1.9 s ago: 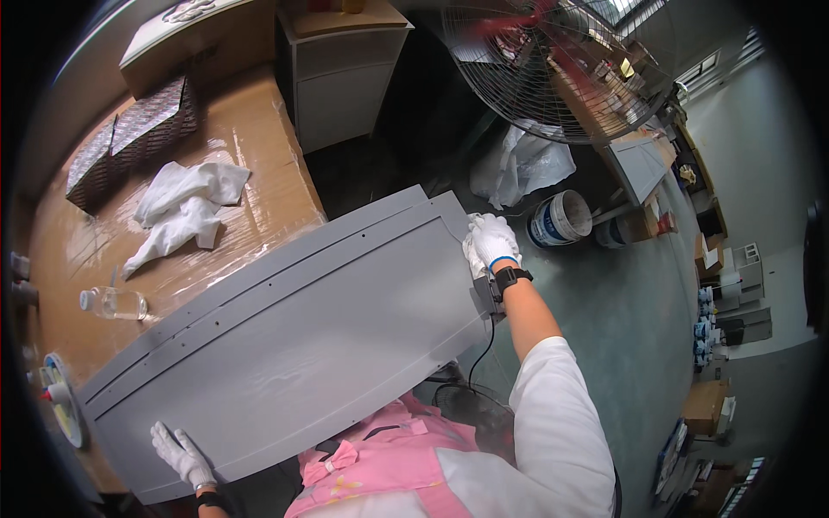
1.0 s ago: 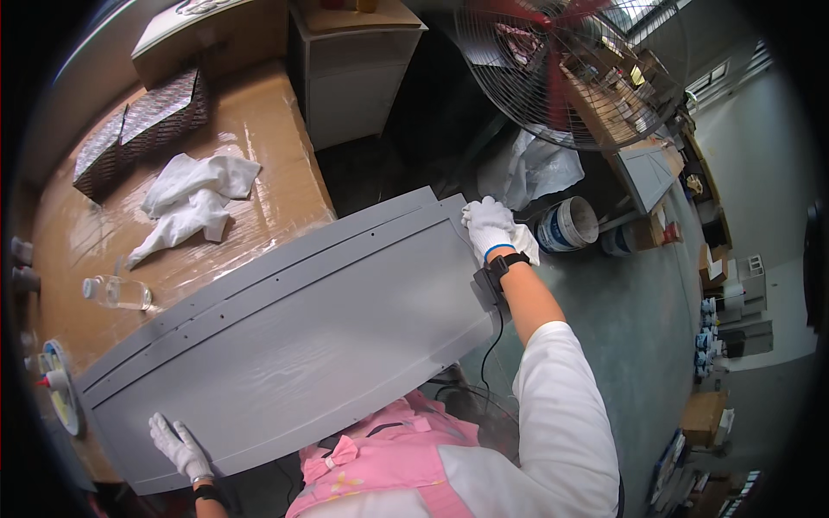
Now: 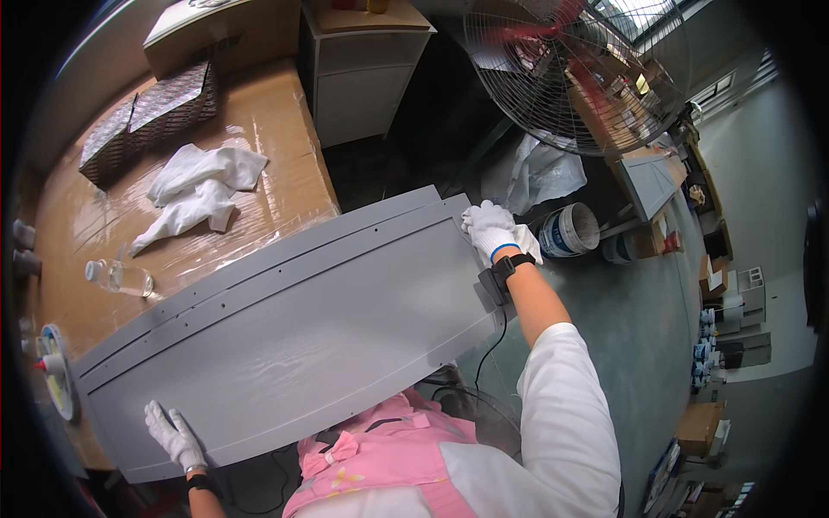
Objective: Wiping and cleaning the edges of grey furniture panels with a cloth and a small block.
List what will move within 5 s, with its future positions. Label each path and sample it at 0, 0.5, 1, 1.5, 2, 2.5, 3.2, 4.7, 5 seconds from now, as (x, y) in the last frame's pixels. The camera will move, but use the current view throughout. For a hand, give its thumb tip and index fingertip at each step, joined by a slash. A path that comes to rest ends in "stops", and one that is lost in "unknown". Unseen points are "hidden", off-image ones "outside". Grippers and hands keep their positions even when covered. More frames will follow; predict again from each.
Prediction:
crumpled off-white wiping cloth: (522, 241) (516, 243) (489, 239) (491, 249) (524, 240) (480, 224) (519, 327) (240, 343) (318, 298)
right hand: (469, 225)/(472, 218) (465, 221)/(471, 218) (497, 218)/(493, 203) (507, 215)/(506, 201) (466, 223)/(474, 220) (433, 212)/(437, 182) (545, 290)/(554, 276) (219, 366)/(199, 330) (264, 299)/(286, 265)

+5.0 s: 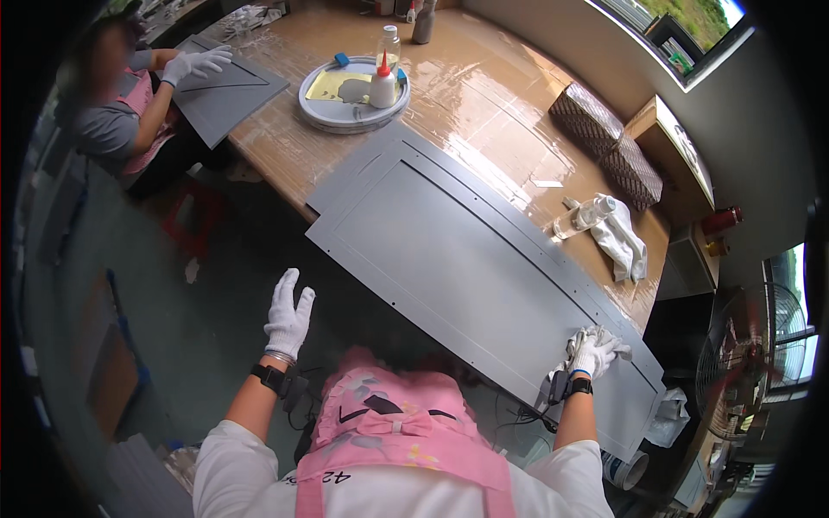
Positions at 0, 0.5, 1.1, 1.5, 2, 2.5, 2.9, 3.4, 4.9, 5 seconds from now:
crumpled off-white wiping cloth: (578, 355) (368, 221) (545, 187) (559, 185) stops
small blue block: (402, 75) (402, 75) (402, 75) (402, 75) (402, 75) (401, 71) (410, 76) (426, 111) (294, 211) (284, 219)
left hand: (312, 294)/(297, 272) (296, 283)/(282, 268) (315, 245)/(314, 257) (320, 252)/(322, 258) (317, 256)/(322, 261) (318, 253)/(319, 259) (318, 252)/(319, 256) (323, 248)/(327, 260) (342, 255)/(349, 274) (341, 254)/(349, 272)
right hand: (591, 330)/(616, 333) (367, 232)/(366, 203) (546, 171)/(549, 150) (443, 100)/(451, 97) (408, 87)/(406, 71) (403, 86)/(403, 77) (416, 85)/(421, 80) (443, 119)/(439, 117) (330, 213)/(305, 207) (322, 222)/(297, 214)

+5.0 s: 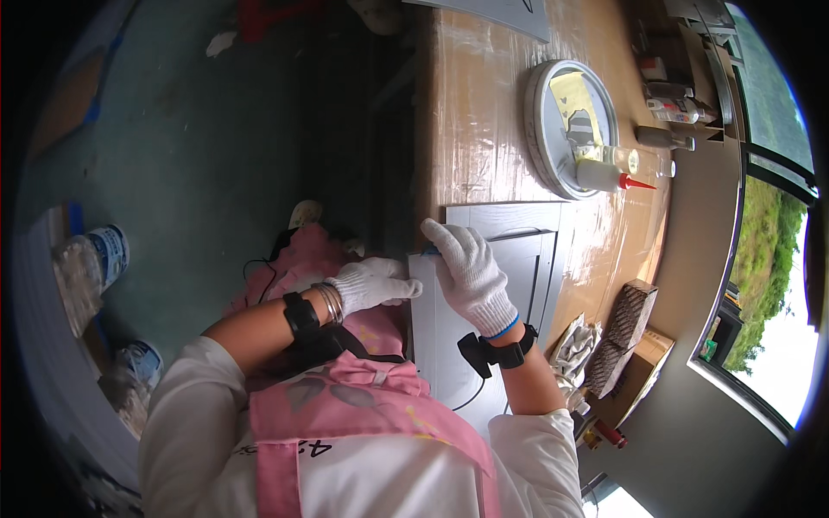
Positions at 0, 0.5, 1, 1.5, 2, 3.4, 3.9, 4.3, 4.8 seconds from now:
small blue block: (430, 247) (465, 243) (543, 231) (538, 230) (576, 228) (564, 317) (539, 372) (526, 400) (522, 411)
left hand: (423, 286)/(406, 293) (421, 287)/(402, 290) (414, 288)/(396, 286) (406, 283)/(394, 283) (398, 279)/(381, 282) (390, 271)/(364, 268) (377, 256)/(363, 255) (375, 249)/(357, 246) (374, 236)/(359, 235)
right hand: (446, 257)/(433, 225) (478, 252)/(470, 221) (535, 237)/(534, 211) (537, 235)/(536, 211) (558, 226)/(558, 206) (549, 312)/(556, 299) (530, 368)/(538, 359) (519, 394)/(528, 386) (515, 409)/(524, 401)

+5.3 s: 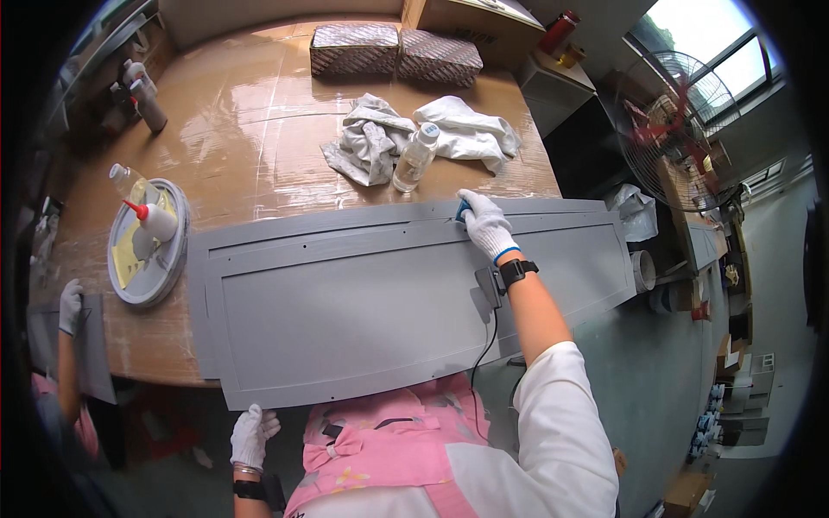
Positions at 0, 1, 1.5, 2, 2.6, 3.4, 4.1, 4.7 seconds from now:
small blue block: (462, 211) (531, 213) (537, 211) (551, 211) (577, 210) (596, 209) (602, 206) (614, 208)
left hand: (251, 405)/(262, 410) (399, 346)/(402, 351) (394, 343)/(400, 349) (447, 338)/(437, 333) (497, 335)/(490, 319) (488, 323)/(487, 310) (490, 321)/(489, 310) (480, 325)/(479, 313)
right hand: (468, 211)/(464, 194) (530, 212)/(522, 199) (537, 211)/(529, 198) (552, 210)/(544, 200) (581, 208)/(574, 198) (600, 210)/(594, 199) (606, 207)/(600, 196) (619, 208)/(615, 199)

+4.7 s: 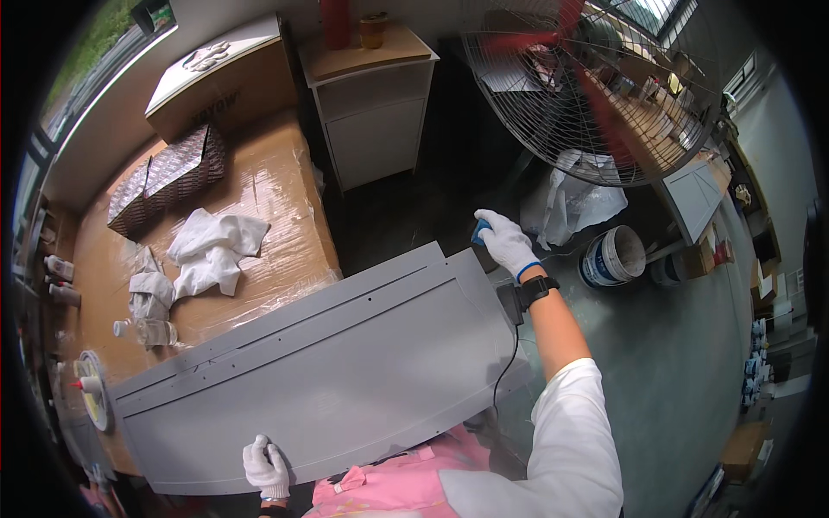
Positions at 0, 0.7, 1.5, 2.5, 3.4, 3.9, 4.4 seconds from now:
small blue block: (479, 232) (481, 242) (480, 243) (510, 300) (527, 339) (538, 371) (546, 373)
right hand: (486, 231)/(480, 215) (486, 243)/(484, 227) (488, 247)/(482, 231) (515, 305)/(510, 290) (533, 346)/(529, 329) (541, 377)/(547, 359) (543, 378)/(555, 362)

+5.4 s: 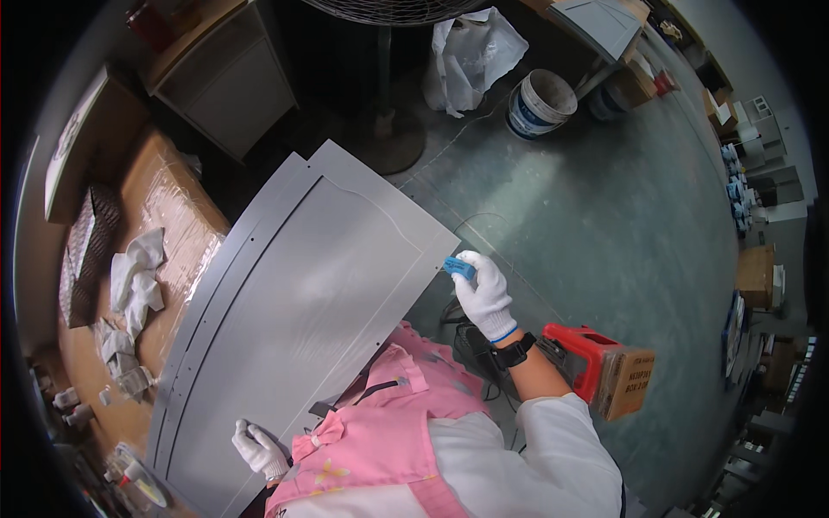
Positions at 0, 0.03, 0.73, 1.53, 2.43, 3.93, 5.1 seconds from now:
small blue block: (459, 268) (463, 265) (417, 319) (388, 352) (313, 432) (262, 489) (240, 511)
left hand: (249, 428)/(241, 421) (249, 428)/(241, 422) (254, 429)/(245, 420) (261, 479)/(246, 471) outside outside outside
right hand: (461, 271)/(471, 252) (460, 273)/(470, 253) (413, 324)/(423, 309) (383, 356)/(393, 343) (314, 433)/(311, 429) (265, 488)/(258, 490) (248, 507)/(233, 514)

